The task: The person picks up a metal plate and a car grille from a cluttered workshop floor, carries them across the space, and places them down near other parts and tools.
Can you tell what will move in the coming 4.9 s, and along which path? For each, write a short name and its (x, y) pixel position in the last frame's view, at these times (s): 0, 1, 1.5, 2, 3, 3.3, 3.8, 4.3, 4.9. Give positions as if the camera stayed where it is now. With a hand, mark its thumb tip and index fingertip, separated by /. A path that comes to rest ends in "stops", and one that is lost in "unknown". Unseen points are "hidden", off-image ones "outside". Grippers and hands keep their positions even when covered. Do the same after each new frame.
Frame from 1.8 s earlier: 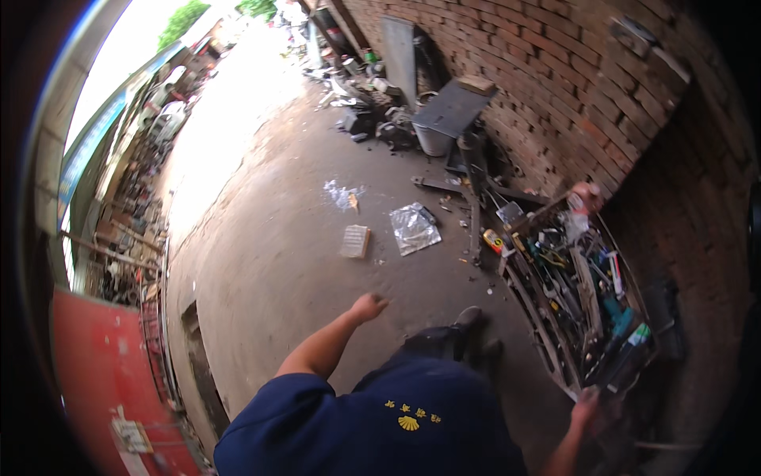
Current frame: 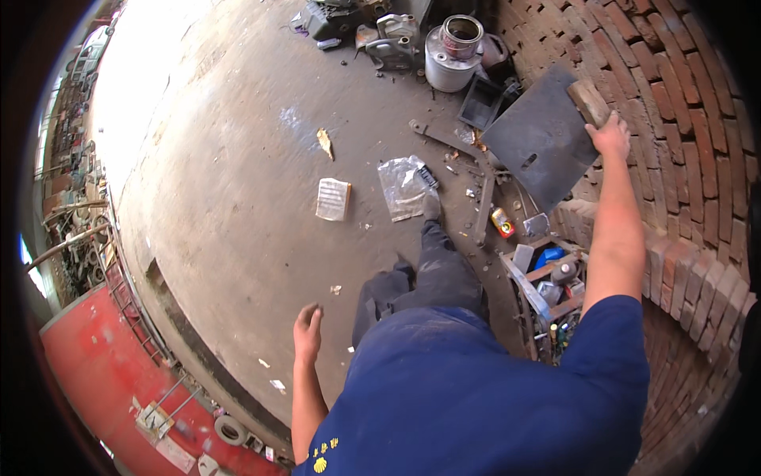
wooden block: (589, 102) (570, 352) (572, 352) (572, 352) (572, 352) (572, 352) hidden hidden hidden
left hand: (319, 314)/(318, 309) (321, 232)/(322, 226) (277, 296)/(277, 295) (267, 290)/(268, 288) (287, 283)/(285, 275) (281, 278)/(281, 276) (318, 264)/(317, 260) (319, 316)/(316, 317) (331, 270)/(326, 268)
right hand: (586, 123)/(613, 111) (545, 323)/(564, 335) (532, 307)/(558, 321) (541, 300)/(562, 315) (541, 304)/(561, 318) (541, 313)/(555, 320) (556, 176)/(572, 163) (516, 144)/(532, 124) (516, 145)/(531, 125)

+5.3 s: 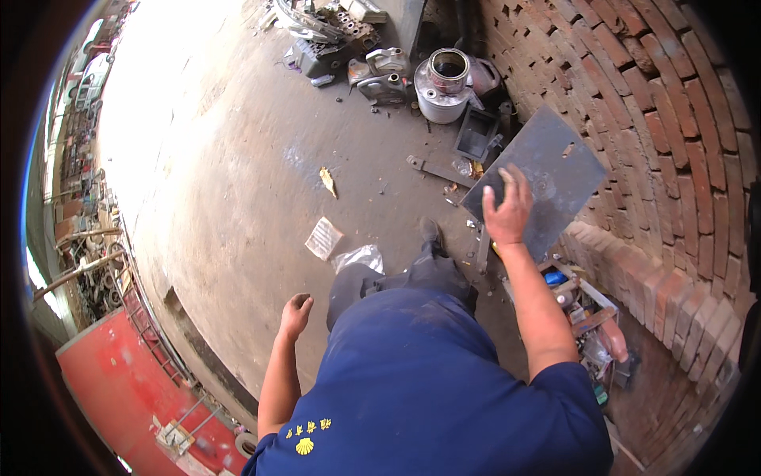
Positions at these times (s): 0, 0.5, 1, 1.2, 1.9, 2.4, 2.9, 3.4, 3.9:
transmission jack with dark metal top plate: (541, 181) (552, 193) (555, 209) (556, 207) (501, 228) (429, 245) (387, 249) (355, 246) (308, 250)
left hand: (312, 300)/(309, 297) (302, 322)/(302, 322) (219, 213)/(225, 214) (217, 200)/(221, 202) (202, 231)/(203, 233) (183, 170)/(186, 172) (171, 200)/(173, 201) (170, 187)/(172, 187) (170, 127)/(172, 128)
right hand: (489, 189)/(503, 170) (516, 145)/(509, 149) (513, 197)/(511, 198) (512, 217)/(511, 219) (451, 229)/(447, 230) (378, 242)/(377, 244) (345, 245)/(342, 245) (310, 242)/(308, 243) (278, 223)/(278, 220)

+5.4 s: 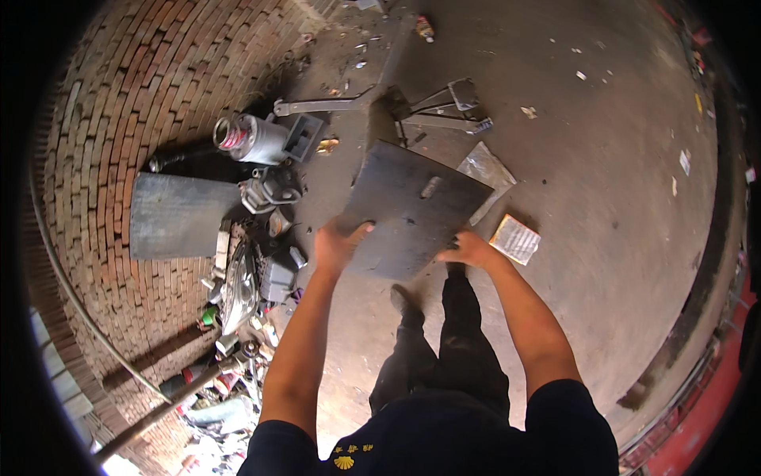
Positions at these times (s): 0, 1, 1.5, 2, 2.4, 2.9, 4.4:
transmission jack with dark metal top plate: (411, 212) (400, 287) (399, 357) (383, 400) (347, 420) (313, 407) (386, 398)
left hand: (373, 230)/(352, 222) (372, 296)/(366, 288) (373, 351)/(367, 340) (361, 391)/(356, 381) (325, 405)/(321, 396) (296, 383)/(290, 369) (366, 401)/(358, 393)
right hand: (446, 252)/(444, 232) (464, 268)/(453, 262) (448, 337)/(442, 328) (434, 381)/(427, 372) (394, 407)/(388, 403) (359, 411)/(347, 411) (408, 401)/(406, 396)

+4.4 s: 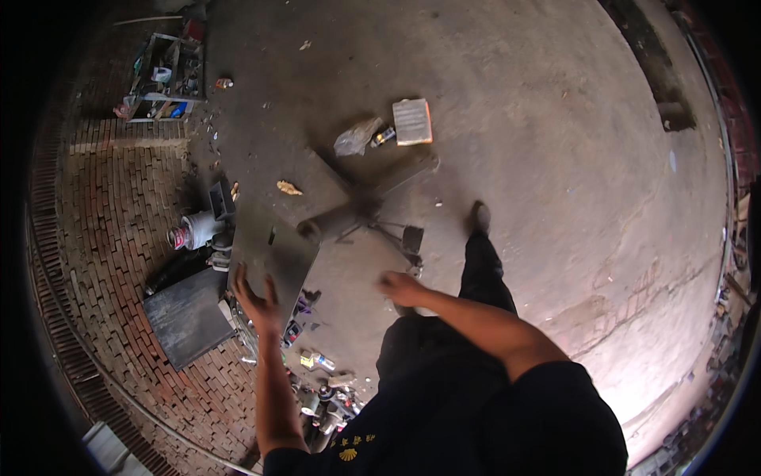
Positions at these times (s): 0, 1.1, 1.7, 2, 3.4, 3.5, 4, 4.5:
transmission jack with dark metal top plate: (274, 256) (267, 267) (273, 270) (273, 270) (273, 270) (273, 270) (281, 270) (298, 323)
left hand: (269, 276)/(243, 263) (331, 261)/(318, 275) (374, 131)/(374, 152) (413, 131)/(422, 147) (456, 168)/(462, 165) (428, 149)/(439, 150) (546, 73)/(547, 74) (552, 158)/(553, 154)
right hand: (382, 284)/(386, 285) (532, 49)/(540, 54) outside outside (220, 144)/(226, 141) (223, 163)/(231, 162) (263, 242)/(260, 222) (286, 291)/(286, 267)

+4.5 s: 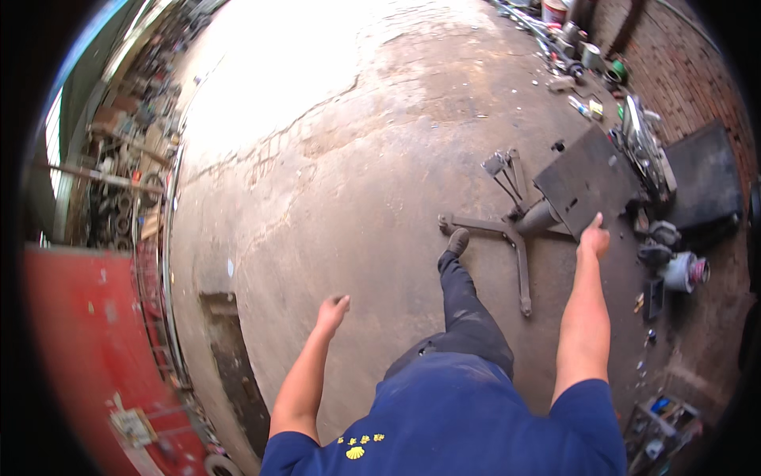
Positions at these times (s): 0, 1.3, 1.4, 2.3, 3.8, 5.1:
transmission jack with dark metal top plate: (587, 183) (565, 140) (562, 143) (549, 131) (431, 65) (379, 51)
left hand: (347, 297)/(345, 299) (596, 129)/(582, 124) (599, 129)/(587, 128) (584, 119)/(574, 126) (450, 51)/(449, 64) (443, 49)/(437, 57)
right hand: (597, 212)/(594, 233) (599, 191)/(591, 215) (601, 190)/(592, 213) (564, 191)/(552, 215) (465, 99)/(466, 120) (421, 92)/(422, 112)

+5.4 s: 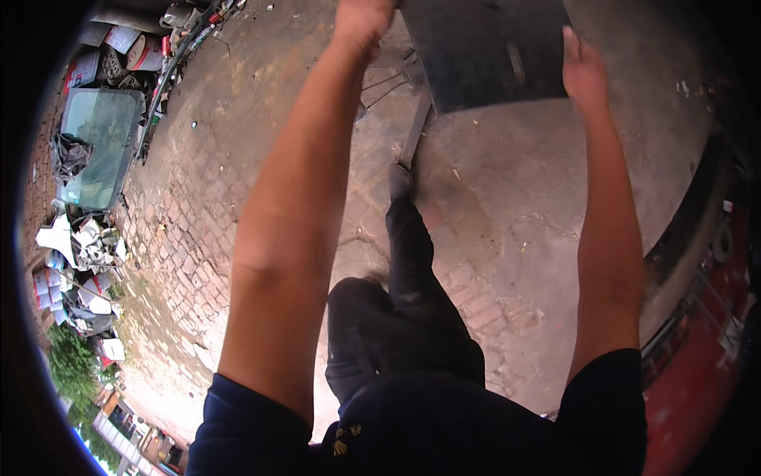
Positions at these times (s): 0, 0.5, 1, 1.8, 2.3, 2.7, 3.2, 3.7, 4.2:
transmission jack with dark metal top plate: (487, 48) (580, 208) (546, 298) (529, 295) (432, 330) (358, 348) (329, 364) (334, 375) (319, 376)
left hand: outside (548, 184)/(509, 178) (538, 284)/(515, 260) (529, 273)/(512, 252) (381, 306)/(388, 279) (291, 328)/(311, 307) (291, 347)/(296, 340) (298, 356)/(301, 359) (288, 356)/(293, 354)
right hand: (566, 29)/(567, 46) (615, 257)/(606, 252) (576, 337)/(570, 333) (579, 328)/(566, 324) (461, 369)/(459, 368) (376, 383)/(378, 382) (354, 397)/(358, 393) (352, 388)/(349, 381) (338, 389)/(337, 384)

